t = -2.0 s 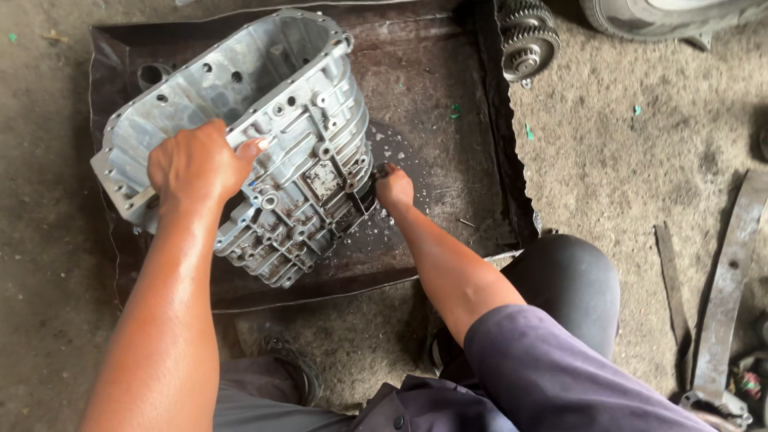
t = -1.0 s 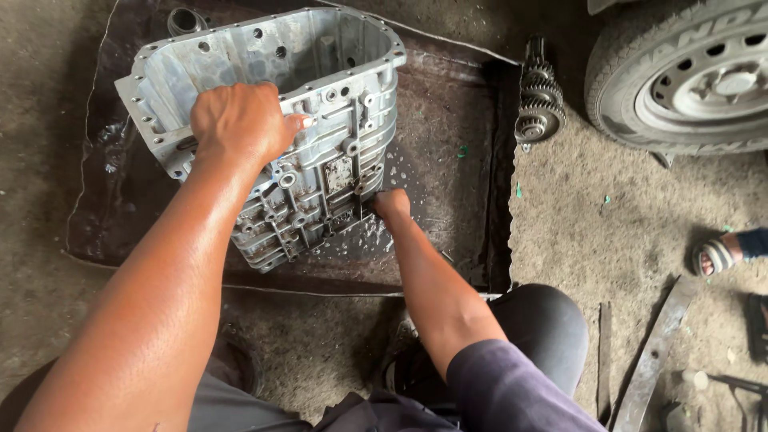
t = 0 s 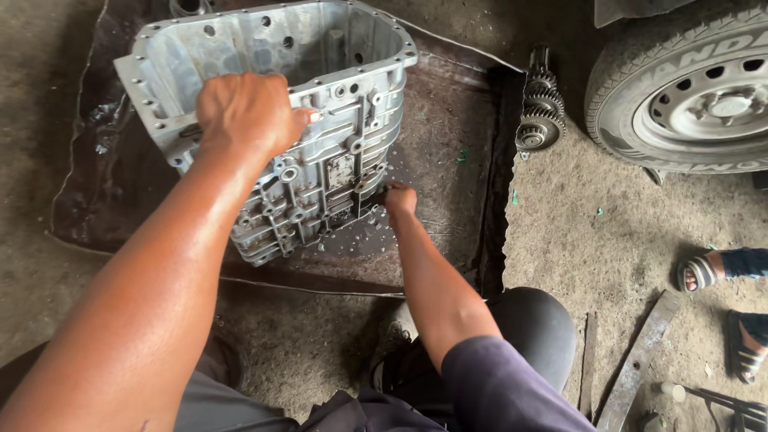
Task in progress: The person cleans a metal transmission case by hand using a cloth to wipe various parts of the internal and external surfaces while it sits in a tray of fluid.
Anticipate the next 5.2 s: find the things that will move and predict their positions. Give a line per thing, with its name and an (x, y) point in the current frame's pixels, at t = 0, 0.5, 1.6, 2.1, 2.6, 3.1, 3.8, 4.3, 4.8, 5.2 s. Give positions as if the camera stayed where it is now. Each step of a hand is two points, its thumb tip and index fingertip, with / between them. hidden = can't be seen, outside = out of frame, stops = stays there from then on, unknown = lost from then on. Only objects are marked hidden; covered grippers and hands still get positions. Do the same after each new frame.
small dark greenish cloth: (386, 192) (385, 196) (386, 164) (382, 160) (378, 164) (384, 162) (405, 170) (392, 155) (398, 154) (392, 160)
left hand: (318, 119)/(271, 117) (319, 119)/(273, 114) (323, 116)/(278, 105) (323, 116)/(279, 107) (320, 115)/(276, 111) (324, 116)/(277, 114) (323, 115)/(278, 114) (323, 112)/(276, 103) (322, 112)/(279, 100) (324, 113)/(278, 107)
right hand: (387, 192)/(388, 182) (386, 199)/(384, 186) (403, 151)/(403, 155) (376, 171)/(379, 164) (379, 170)/(382, 158) (375, 177)/(378, 164) (413, 163)/(415, 166) (397, 166)/(390, 150) stops

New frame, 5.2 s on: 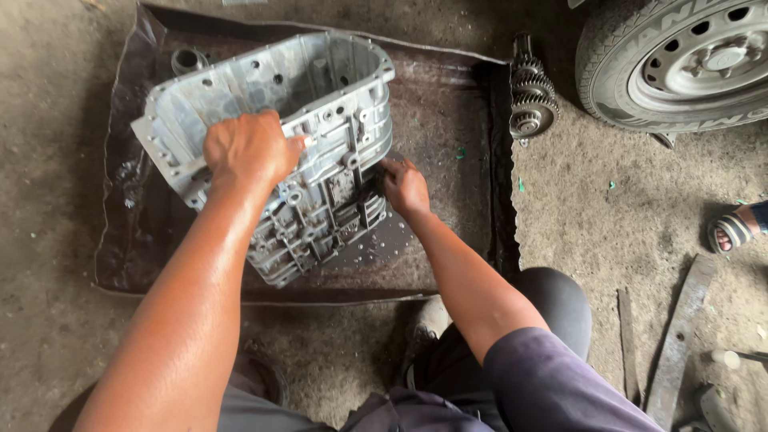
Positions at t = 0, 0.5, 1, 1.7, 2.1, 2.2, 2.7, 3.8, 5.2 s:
small dark greenish cloth: (380, 175) (366, 190) (376, 202) (381, 182) (371, 181) (363, 190) (365, 189) (376, 181) (363, 195)
left hand: (309, 144)/(267, 146) (305, 144)/(265, 148) (303, 144)/(263, 154) (306, 147)/(269, 153) (306, 144)/(264, 163) (307, 144)/(266, 160) (304, 143)/(267, 153) (306, 143)/(266, 142) (306, 147)/(266, 146)
right hand: (385, 178)/(380, 164) (372, 188)/(367, 171) (388, 191)/(386, 179) (384, 177)/(381, 162) (374, 181)/(373, 167) (367, 188)/(368, 173) (367, 181)/(370, 172) (383, 166)/(384, 164) (373, 177)/(375, 174)

